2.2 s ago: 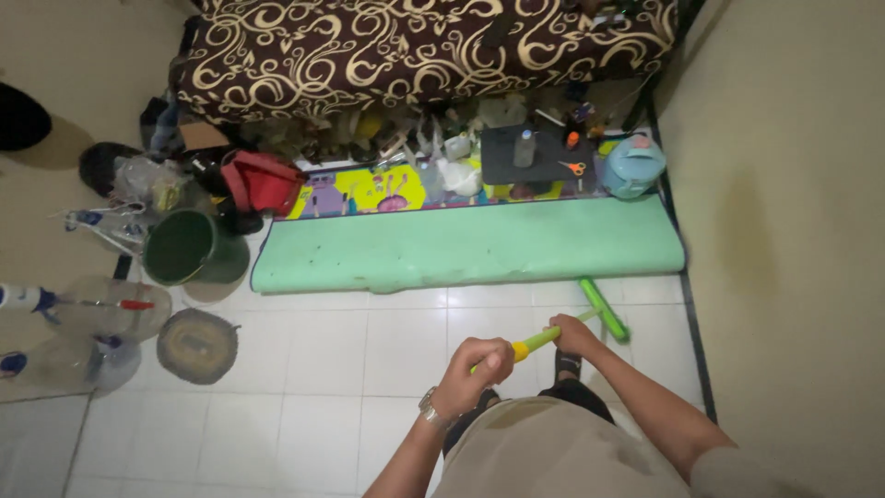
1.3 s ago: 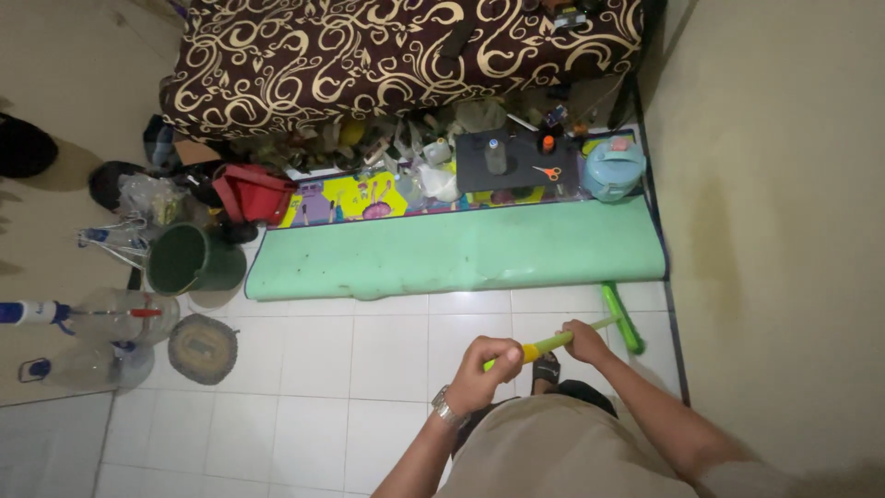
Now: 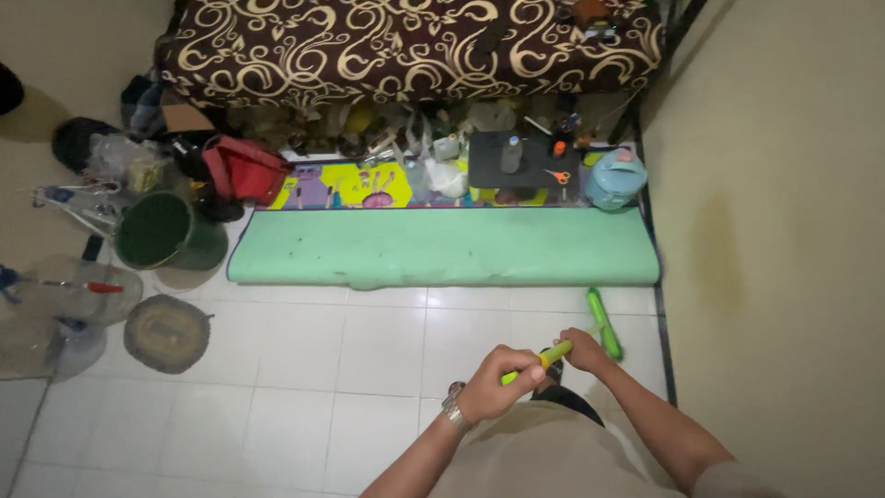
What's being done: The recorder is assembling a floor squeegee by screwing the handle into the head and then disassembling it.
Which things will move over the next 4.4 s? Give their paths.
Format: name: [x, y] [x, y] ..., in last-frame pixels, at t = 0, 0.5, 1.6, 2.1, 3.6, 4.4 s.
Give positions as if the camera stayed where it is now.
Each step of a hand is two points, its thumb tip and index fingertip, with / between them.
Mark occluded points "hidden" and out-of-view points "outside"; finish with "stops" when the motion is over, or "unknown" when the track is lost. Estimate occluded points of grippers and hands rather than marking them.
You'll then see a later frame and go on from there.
green long-handled floor squeegee: [564, 347] [646, 333] [482, 341] [567, 335] [484, 336] [548, 335]
left hand: [542, 368]/[531, 380] [677, 348]/[657, 361] [470, 363]/[463, 368] [561, 371]/[547, 377] [485, 366]/[471, 377] [552, 386]/[523, 385]
right hand: [552, 342]/[564, 347] [611, 332]/[621, 339] [478, 350]/[485, 343] [549, 327]/[561, 333] [472, 337]/[478, 337] [531, 326]/[540, 329]

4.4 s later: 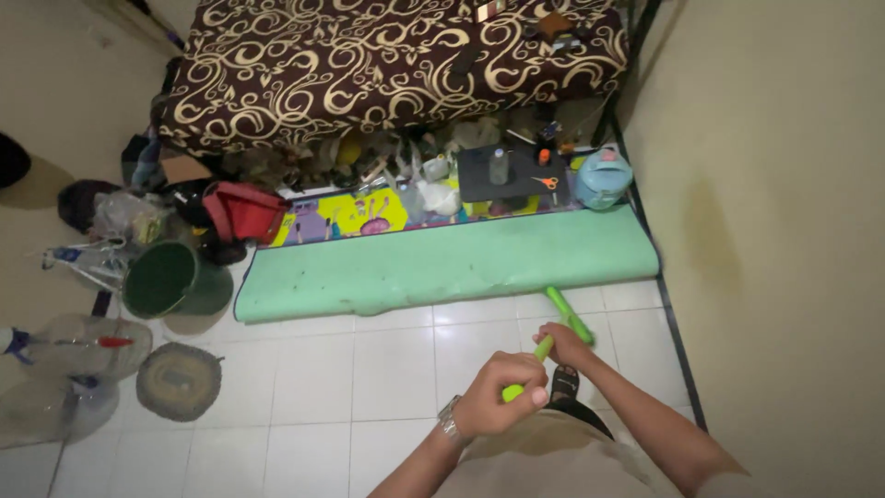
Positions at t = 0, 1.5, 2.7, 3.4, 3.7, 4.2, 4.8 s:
green long-handled floor squeegee: [546, 343] [517, 340] [591, 340] [653, 335] [593, 332] [464, 360] [516, 357]
left hand: [545, 392]/[517, 395] [527, 360]/[514, 370] [566, 376]/[549, 392] [660, 334]/[641, 362] [613, 333]/[596, 360] [458, 401]/[445, 412] [507, 423]/[486, 424]
right hand: [533, 336]/[543, 338] [500, 343]/[503, 340] [576, 330]/[585, 336] [617, 334]/[625, 341] [568, 340]/[570, 337] [461, 373]/[467, 370] [515, 349]/[517, 351]

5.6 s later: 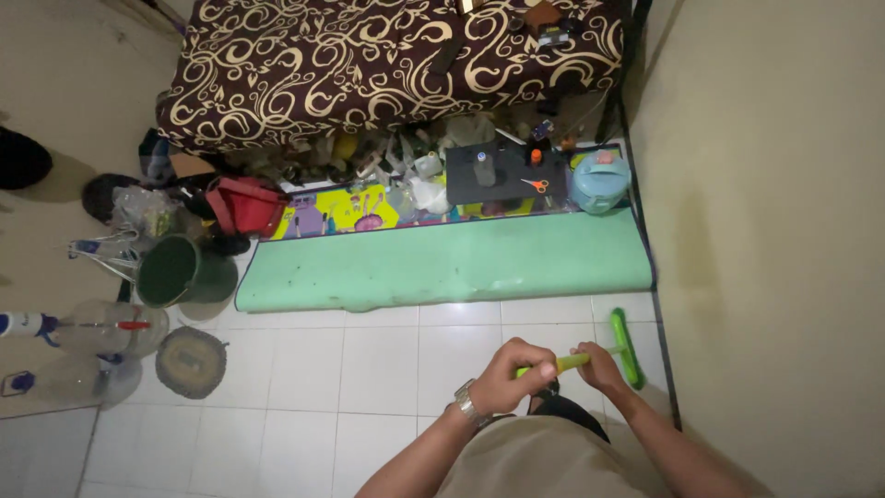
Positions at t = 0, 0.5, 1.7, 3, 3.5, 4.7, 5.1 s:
green long-handled floor squeegee: [582, 358] [547, 349] [467, 367] [455, 358] [382, 386] [572, 351] [536, 354]
left hand: [552, 366]/[542, 385] [501, 356]/[490, 382] [371, 430]/[367, 428] [434, 411]/[416, 414] [295, 455]/[297, 457] [521, 394]/[511, 394] [445, 386]/[463, 397]
right hand: [570, 351]/[580, 357] [536, 343]/[544, 348] [488, 351]/[498, 357] [448, 366]/[456, 364] [402, 399]/[412, 394] [564, 339]/[573, 347] [530, 342]/[536, 345]

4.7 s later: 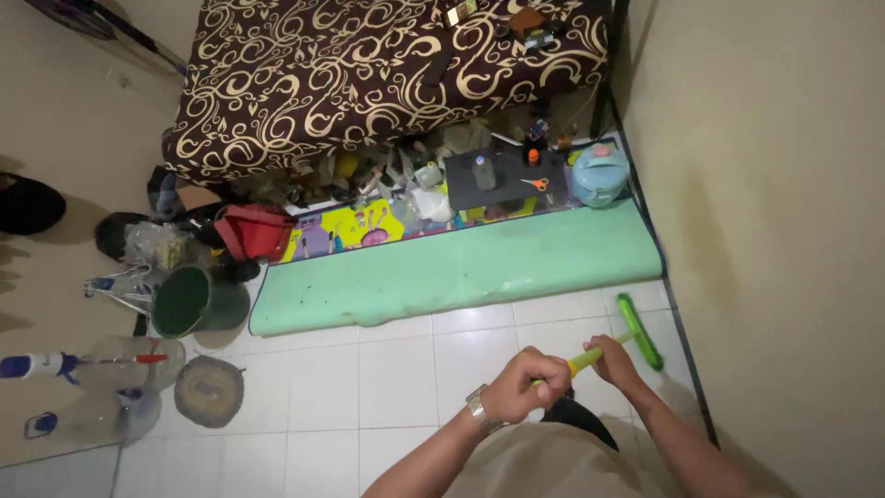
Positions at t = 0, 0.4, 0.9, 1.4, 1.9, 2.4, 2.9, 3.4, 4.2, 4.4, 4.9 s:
green long-handled floor squeegee: [595, 354] [560, 358] [444, 380] [441, 382] [563, 364] [615, 359] [552, 362] [428, 389] [521, 388] [561, 376] [574, 358]
left hand: [557, 390]/[544, 395] [486, 385]/[498, 399] [340, 440]/[377, 431] [305, 487]/[341, 461] [480, 422]/[477, 418] [583, 395]/[567, 397] [517, 417]/[504, 417] [387, 456]/[383, 449] [463, 490]/[454, 479] [511, 449]/[499, 449] [552, 405]/[543, 407]
right hand: [583, 346]/[592, 353] [550, 350]/[556, 353] [455, 375]/[461, 375] [462, 370]/[472, 376] [568, 355]/[579, 363] [595, 351]/[602, 358] [539, 356]/[547, 361] [438, 385]/[445, 387] [533, 370]/[541, 372] [568, 359]/[576, 367] [565, 351]/[571, 354]

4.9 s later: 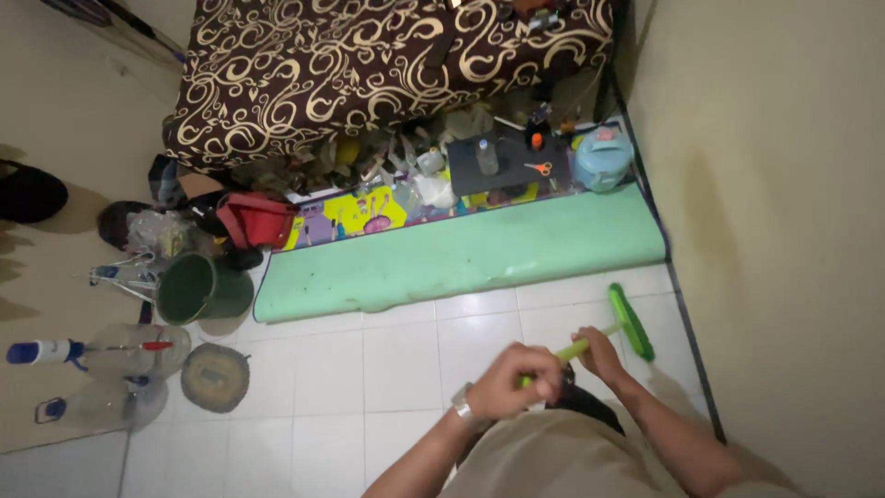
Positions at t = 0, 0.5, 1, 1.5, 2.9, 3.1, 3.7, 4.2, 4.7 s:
green long-handled floor squeegee: [581, 344] [489, 369] [426, 411] [509, 383] [469, 371] [424, 397] [513, 377] [624, 344] [566, 349]
left hand: [559, 392]/[550, 393] [466, 446]/[465, 437] outside outside [412, 465]/[441, 450] outside/[407, 481] outside/[466, 488] [627, 420]/[618, 420] [564, 423]/[572, 416]
right hand: [572, 337]/[578, 340] [493, 367]/[494, 369] [451, 402]/[460, 405] [526, 365]/[537, 372] [475, 364]/[482, 368] [446, 381]/[456, 391] [526, 363]/[536, 370] [610, 337]/[619, 343] [550, 348]/[558, 353]

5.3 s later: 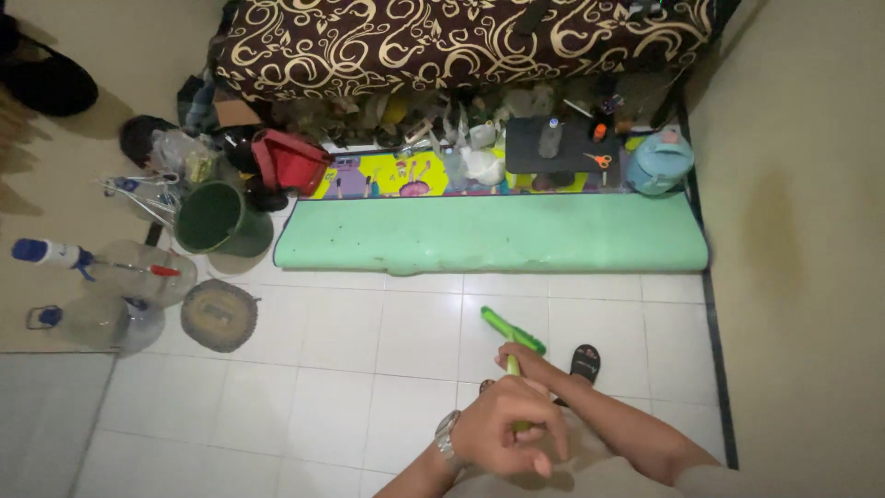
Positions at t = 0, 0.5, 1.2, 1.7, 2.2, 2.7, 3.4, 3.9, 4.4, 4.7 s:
green long-handled floor squeegee: [513, 362] [560, 361] [720, 324] [664, 304] [547, 326] [540, 333] [713, 311] [711, 297] [559, 326] [512, 347]
left hand: [556, 474]/[553, 449] outside [800, 404]/[783, 401] [776, 368]/[741, 364] [591, 407]/[589, 391] [549, 444]/[561, 422] [804, 373]/[771, 376] [841, 340]/[793, 355] [596, 386]/[593, 388] [527, 422]/[536, 413]
right hand: [498, 353]/[511, 359] [549, 348]/[559, 354] [672, 317]/[679, 323] [611, 304]/[618, 310] [521, 334]/[530, 334] [527, 331]/[534, 332] [663, 310]/[672, 317] [648, 298]/[655, 304] [533, 325]/[540, 329] [498, 359]/[501, 350]

